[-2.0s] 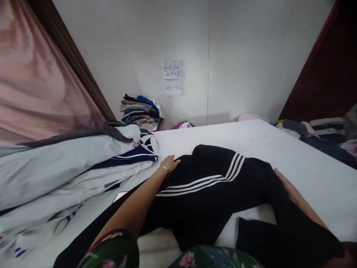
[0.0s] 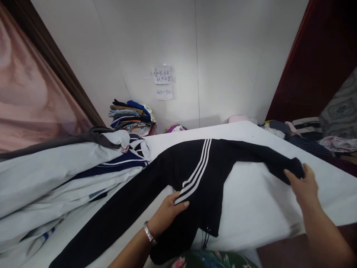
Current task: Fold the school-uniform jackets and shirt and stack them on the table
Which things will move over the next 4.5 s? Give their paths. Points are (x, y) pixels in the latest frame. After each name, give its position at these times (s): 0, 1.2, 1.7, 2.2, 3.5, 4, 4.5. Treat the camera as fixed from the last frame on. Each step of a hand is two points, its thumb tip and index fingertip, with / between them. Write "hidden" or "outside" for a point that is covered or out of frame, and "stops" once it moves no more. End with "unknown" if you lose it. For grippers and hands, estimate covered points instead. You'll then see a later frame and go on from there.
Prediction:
black jacket with white stripes: (192, 182) (200, 193) (198, 201) (172, 208) (184, 150) (185, 166) (186, 174)
left hand: (190, 202)/(193, 193) (187, 206)/(192, 202) (194, 185)/(189, 167) (137, 200)/(149, 193) (146, 147)/(148, 140) unknown
right hand: (281, 170)/(294, 161) (251, 152)/(255, 148) (218, 139)/(215, 127) (186, 189)/(179, 189) unknown

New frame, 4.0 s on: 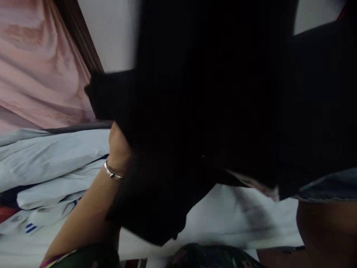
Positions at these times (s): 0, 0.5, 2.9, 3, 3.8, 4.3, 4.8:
black jacket with white stripes: (200, 161) (197, 170) (200, 174) (201, 173) (208, 180) (205, 185) (204, 189)

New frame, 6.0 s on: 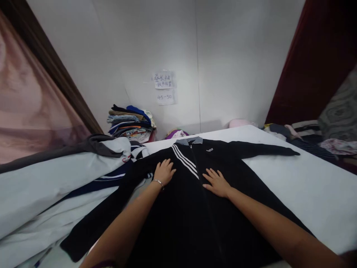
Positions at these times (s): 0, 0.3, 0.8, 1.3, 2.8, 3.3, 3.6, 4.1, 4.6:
black jacket with white stripes: (198, 205) (202, 199) (201, 194) (197, 187) (201, 190) (200, 186) (198, 188) (199, 190) (203, 196)
left hand: (171, 167)/(170, 162) (168, 172)/(164, 167) (167, 173)/(163, 168) (167, 174)/(163, 169) (167, 172)/(163, 167) (162, 179)/(165, 172) unknown
right hand: (203, 184)/(202, 174) (225, 170)/(226, 163) (224, 147)/(222, 145) (223, 140)/(222, 141) (232, 164)/(229, 160) (261, 147)/(260, 148) (268, 148)/(268, 149) (252, 146)/(252, 147) (242, 157)/(242, 157)

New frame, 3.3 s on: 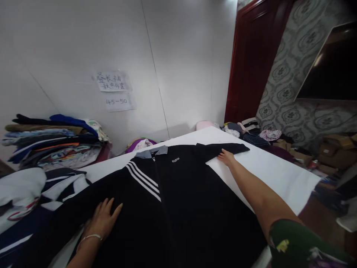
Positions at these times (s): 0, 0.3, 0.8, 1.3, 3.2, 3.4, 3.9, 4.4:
black jacket with white stripes: (167, 208) (167, 210) (167, 214) (171, 222) (168, 231) (169, 238) (171, 244) (172, 239)
right hand: (222, 149)/(222, 150) (228, 149)/(227, 149) (215, 149)/(215, 149) (207, 163)/(208, 162) (223, 136)/(225, 132) (201, 181)/(194, 170) (225, 207)/(219, 191) (248, 213)/(239, 194)

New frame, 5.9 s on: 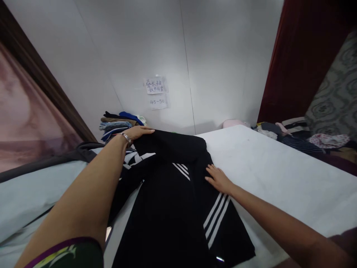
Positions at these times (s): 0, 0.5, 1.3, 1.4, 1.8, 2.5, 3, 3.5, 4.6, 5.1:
black jacket with white stripes: (184, 201) (183, 193) (184, 201) (185, 202) (180, 206) (180, 195) (181, 197) (181, 210) (176, 213) (177, 209)
right hand: (206, 179)/(204, 170) (193, 155)/(193, 148) (208, 157)/(205, 160) (209, 162)/(206, 160) (208, 165)/(206, 160) (193, 152)/(195, 147) (193, 159)/(195, 154) (209, 193)/(208, 182) (226, 239)/(226, 244) (224, 220)/(219, 210)

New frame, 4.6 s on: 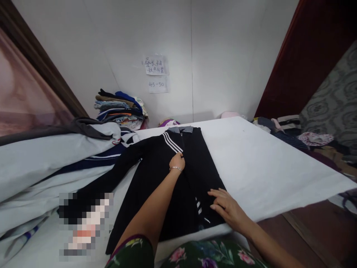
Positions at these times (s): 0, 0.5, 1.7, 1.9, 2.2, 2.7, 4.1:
black jacket with white stripes: (170, 186) (172, 183) (179, 173) (179, 172) (179, 174) (179, 178) (174, 186)
left hand: (182, 159)/(183, 157) (191, 159)/(189, 154) (185, 141)/(184, 145) (184, 142)/(183, 146) (185, 144)/(183, 143) (199, 164)/(198, 164) (222, 228)/(221, 198)
right hand: (212, 205)/(212, 210) (212, 192)/(208, 185) (207, 194)/(199, 194) (206, 194)/(198, 190) (204, 204)/(196, 187) (221, 187)/(219, 176) (200, 184)/(198, 174)

